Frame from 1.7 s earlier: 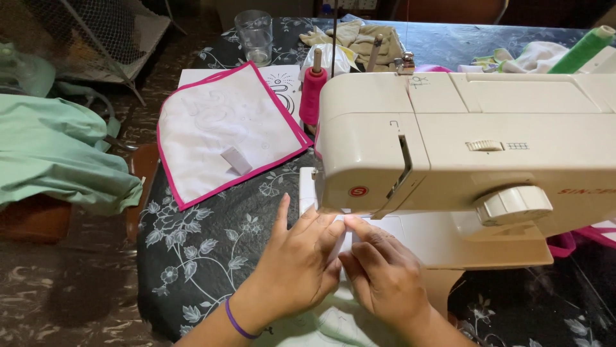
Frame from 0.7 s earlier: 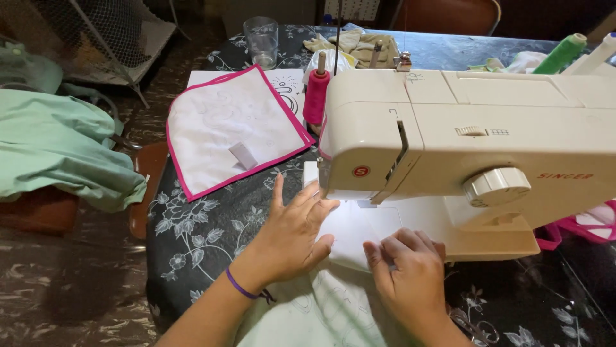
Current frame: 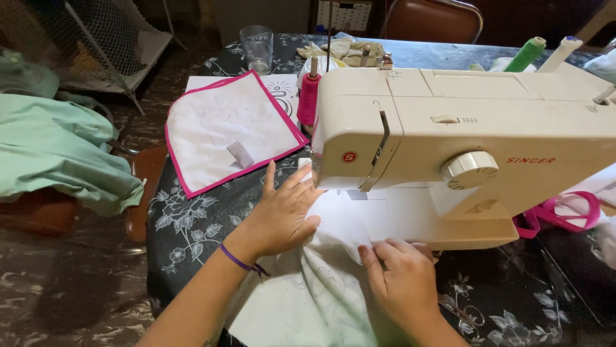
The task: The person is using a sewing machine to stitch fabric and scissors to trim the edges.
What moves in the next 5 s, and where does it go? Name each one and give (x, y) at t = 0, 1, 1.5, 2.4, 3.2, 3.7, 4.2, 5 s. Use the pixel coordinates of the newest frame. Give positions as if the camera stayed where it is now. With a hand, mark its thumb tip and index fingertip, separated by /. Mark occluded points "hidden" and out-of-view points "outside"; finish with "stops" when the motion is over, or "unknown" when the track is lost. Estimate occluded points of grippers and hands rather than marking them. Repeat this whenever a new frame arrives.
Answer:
white fabric piece: (306, 289) (277, 274) (293, 286) (293, 285) (292, 277) (290, 278) (290, 276) (287, 273)
left hand: (316, 218)/(322, 192) (253, 191)/(253, 177) (343, 220)/(330, 194) (344, 216)/(322, 203) (343, 212)/(318, 204) (343, 207)/(331, 188) (342, 203)/(321, 202) (342, 197)/(326, 153)
right hand: (363, 248)/(372, 258) (341, 265)/(364, 287) (346, 267)/(366, 289) (351, 262)/(373, 287) (352, 257)/(374, 284) (351, 257)/(372, 282) (351, 256)/(373, 281) (350, 256)/(365, 281)

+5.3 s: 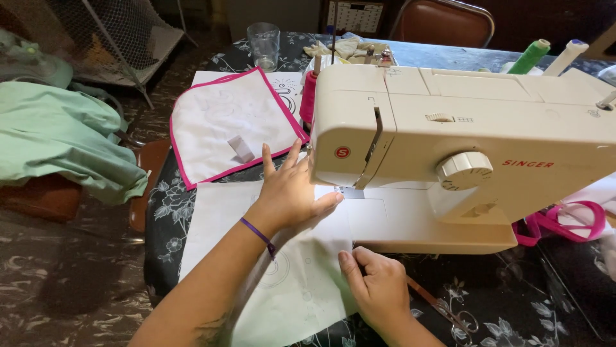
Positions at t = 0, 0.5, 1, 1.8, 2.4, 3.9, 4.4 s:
white fabric piece: (281, 266) (270, 290) (234, 183) (243, 182) stops
cream sewing machine extension table: (362, 222) (362, 222) (362, 222) (340, 224) (230, 236) stops
hinged bobbin compartment cover: hidden hidden hidden hidden (335, 206) (344, 220) (346, 233)
left hand: (341, 195)/(328, 148) (341, 258)/(320, 180) (201, 163)/(207, 141) (309, 221)/(300, 181) (205, 228)/(193, 212) (349, 245)/(306, 205) (329, 245)/(293, 193)
right hand: (345, 254)/(361, 281) (327, 271)/(347, 286) (334, 269)/(337, 246) (379, 248)/(376, 221) (371, 247)/(369, 215) (357, 238)/(371, 213) (356, 236)/(368, 212)

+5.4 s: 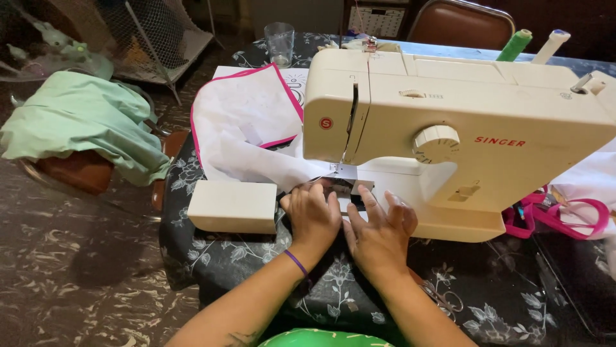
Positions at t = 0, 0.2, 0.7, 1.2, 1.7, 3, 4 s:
small metal bobbin case: hidden hidden (333, 208) (326, 222) (322, 230) (320, 213) (322, 211)
left hand: (335, 196)/(325, 195) (337, 189)/(328, 189) (336, 217)/(332, 218) (328, 229)/(326, 234) (324, 237)/(321, 240) (318, 221)/(317, 224) (322, 216)/(320, 222)
right hand: (346, 219)/(350, 209) (345, 220)/(351, 210) (345, 222)/(351, 209) (345, 223)/(350, 211) (344, 224)/(349, 210) (348, 215)/(328, 206) (350, 212)/(332, 208)

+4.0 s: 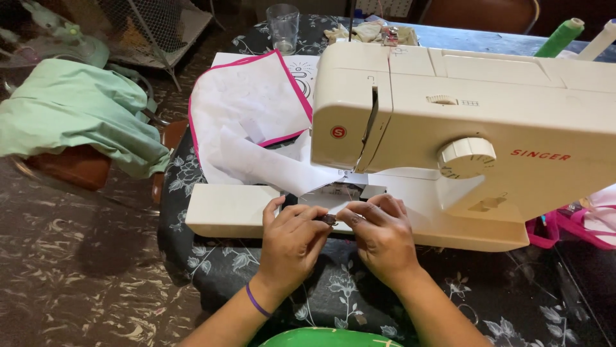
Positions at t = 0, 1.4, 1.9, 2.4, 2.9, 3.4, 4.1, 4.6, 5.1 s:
small metal bobbin case: (328, 220) (335, 198) (337, 192) hidden hidden hidden hidden hidden hidden
left hand: (329, 226)/(327, 233) (334, 206)/(332, 212) (337, 190)/(336, 188) (338, 186)/(338, 182) (333, 192)/(330, 182) (315, 182)/(315, 187) (306, 187)/(328, 184) (310, 185)/(327, 184) (317, 180)/(322, 185)
right hand: (359, 220)/(340, 216) (351, 213)/(335, 208) (350, 217)/(334, 206) (348, 216)/(332, 204) (347, 219)/(334, 206) (350, 229)/(331, 211) outside (595, 151)/outside (399, 182)/(396, 188)

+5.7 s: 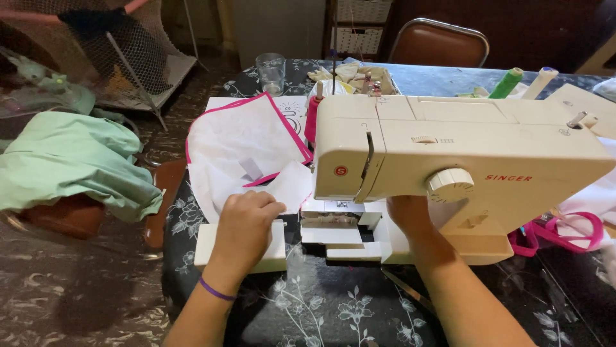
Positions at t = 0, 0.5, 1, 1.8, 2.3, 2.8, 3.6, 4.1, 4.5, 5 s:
white fabric piece: (221, 188) (252, 228) (243, 207) (252, 261) (249, 269) (248, 270) (248, 269) (255, 264) (267, 301) (289, 291)
metal scissors: (409, 291) (409, 291) (409, 291) (409, 291) (439, 318) (438, 328) (404, 327) (432, 327) (450, 346) outside
left hand: (268, 211)/(283, 211) (257, 210)/(263, 203) (291, 247)/(285, 250) (325, 299)/(325, 304) (328, 305)/(334, 286) (331, 306)/(340, 285) (334, 311)/(348, 284) (333, 294)/(333, 283) (365, 276)/(352, 254) (378, 295)/(370, 280)
right hand: (388, 203)/(392, 207) (384, 200)/(394, 210) (389, 203)/(395, 213) (468, 328)/(453, 300) outside/(446, 315) outside/(460, 330) outside/(420, 325) outside/(439, 327) outside outside

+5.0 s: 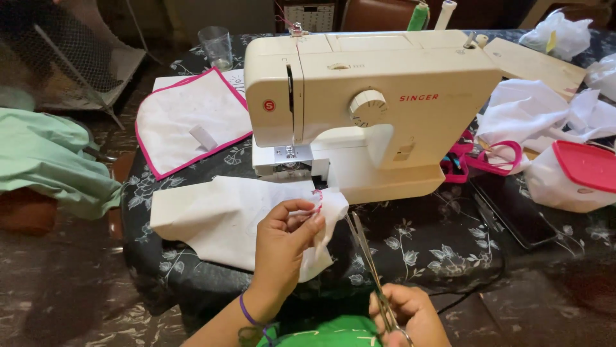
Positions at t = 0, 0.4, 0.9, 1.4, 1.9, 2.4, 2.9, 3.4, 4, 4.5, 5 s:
metal scissors: (375, 284) (359, 287) (352, 279) (351, 279) (354, 280) (345, 281) (343, 281) (353, 277) (338, 287) (337, 286) (344, 277)
left hand: (322, 219)/(315, 208) (329, 225)/(322, 202) (327, 227)/(318, 202) (331, 230)/(320, 203) (328, 231)/(310, 195) (327, 231)/(309, 194) (330, 234)/(314, 198) (329, 239)/(308, 198) (321, 235)/(296, 194) (322, 235)/(297, 194) (328, 242)/(309, 199)
right hand: (377, 327)/(371, 312) (364, 340)/(375, 334) (363, 337)/(371, 334) (361, 335)/(367, 328) (370, 329)/(376, 335) (368, 332)/(372, 337) (362, 334)/(368, 334) (361, 329)/(372, 330) (361, 337)/(366, 336) (359, 337)/(367, 336) (361, 326)/(365, 322)

